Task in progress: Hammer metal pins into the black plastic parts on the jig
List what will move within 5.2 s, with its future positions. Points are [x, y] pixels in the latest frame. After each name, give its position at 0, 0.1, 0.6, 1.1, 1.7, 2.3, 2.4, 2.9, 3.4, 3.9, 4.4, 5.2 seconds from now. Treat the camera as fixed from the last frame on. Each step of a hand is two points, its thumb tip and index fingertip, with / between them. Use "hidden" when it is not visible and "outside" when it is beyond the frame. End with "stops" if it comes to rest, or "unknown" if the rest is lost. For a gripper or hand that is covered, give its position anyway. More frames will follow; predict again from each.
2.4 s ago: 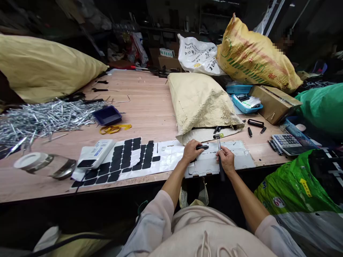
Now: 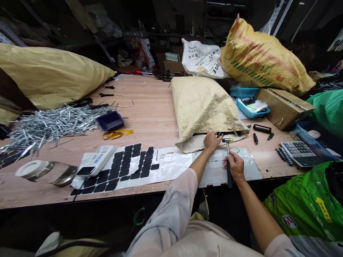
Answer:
small hammer with black handle: [228, 160] [228, 159] [228, 161] [225, 169] [221, 171] [230, 158] [230, 157] [229, 157] [229, 156] [230, 157] [237, 159] [238, 161]
black plastic part: [219, 135] [219, 134] [207, 160] [208, 160] [207, 159] [201, 184] [197, 203] hidden hidden hidden hidden hidden
open beige sack with rolled rim: [202, 208] [202, 208] [202, 208] [202, 208] [202, 208] [202, 208] [202, 208] [202, 208] [198, 209] [192, 202] [198, 213] [198, 212]
left hand: [221, 136]/[217, 135] [221, 135]/[218, 135] [207, 162]/[207, 159] [208, 162]/[209, 158] [209, 162]/[208, 158] [202, 186]/[203, 182] [198, 205]/[199, 200] [206, 199]/[199, 204] [219, 196]/[216, 209] [235, 196]/[230, 203] [185, 204]/[180, 207] [178, 205]/[175, 205]
right hand: [227, 155]/[226, 152] [227, 155]/[226, 151] [226, 156]/[224, 152] [223, 172]/[221, 165] [218, 171]/[216, 165] [228, 156]/[226, 152] [227, 156]/[226, 153] [227, 156]/[225, 152] [227, 156]/[225, 153] [229, 155]/[227, 153] [236, 156]/[234, 154] [222, 188]/[226, 189]

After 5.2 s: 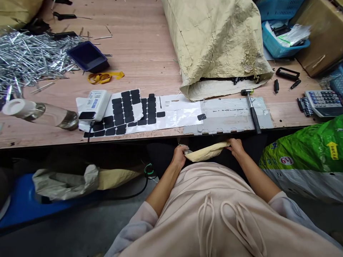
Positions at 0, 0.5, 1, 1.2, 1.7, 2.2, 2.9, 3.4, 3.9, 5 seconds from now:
beige woven sack of black parts: [217, 41] [217, 41] [217, 41] [217, 41] [217, 41] [215, 34] [213, 40] [199, 39] [203, 43] [206, 39]
open beige sack with rolled rim: [206, 152] [209, 152] [211, 148] [210, 150] [207, 144] stops
left hand: [186, 148]/[183, 148] [186, 144]/[188, 143] [179, 138]/[187, 136] [181, 142]/[185, 142] [188, 128]/[186, 126] [182, 76]/[182, 70] [179, 76]/[181, 80] [174, 82]/[173, 87] [168, 83]/[171, 89] [167, 43]/[165, 43]
right hand: [227, 137]/[230, 138] [238, 137]/[236, 139] [241, 131]/[242, 135] [234, 137]/[238, 136] [247, 136]/[245, 135] [257, 80]/[271, 69] [254, 68]/[253, 70] [226, 50]/[223, 63] [241, 57]/[239, 69] [229, 41]/[226, 34]

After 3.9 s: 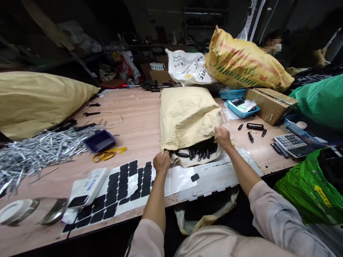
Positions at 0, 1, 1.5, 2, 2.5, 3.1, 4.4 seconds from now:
left hand: [166, 151]/[168, 154] [166, 128]/[164, 128] [164, 126]/[164, 125] [179, 141]/[176, 131] unknown
right hand: [217, 127]/[219, 133] [207, 120]/[204, 116] [206, 126]/[198, 116] unknown

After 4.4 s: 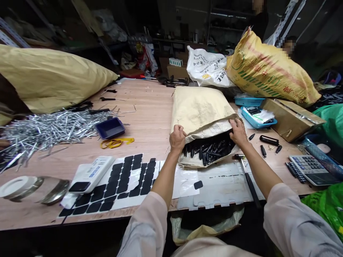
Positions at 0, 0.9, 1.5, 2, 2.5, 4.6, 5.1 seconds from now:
clear water bottle: [40, 191] [40, 191] [40, 191] [40, 191] [40, 191] hidden [210, 185]
white bottle lid: [12, 187] [12, 187] [12, 187] [12, 187] [12, 187] hidden [217, 184]
left hand: [183, 128]/[186, 130] [204, 128]/[199, 122] [233, 166]/[235, 162] [207, 164]/[208, 161] [195, 166]/[194, 162] unknown

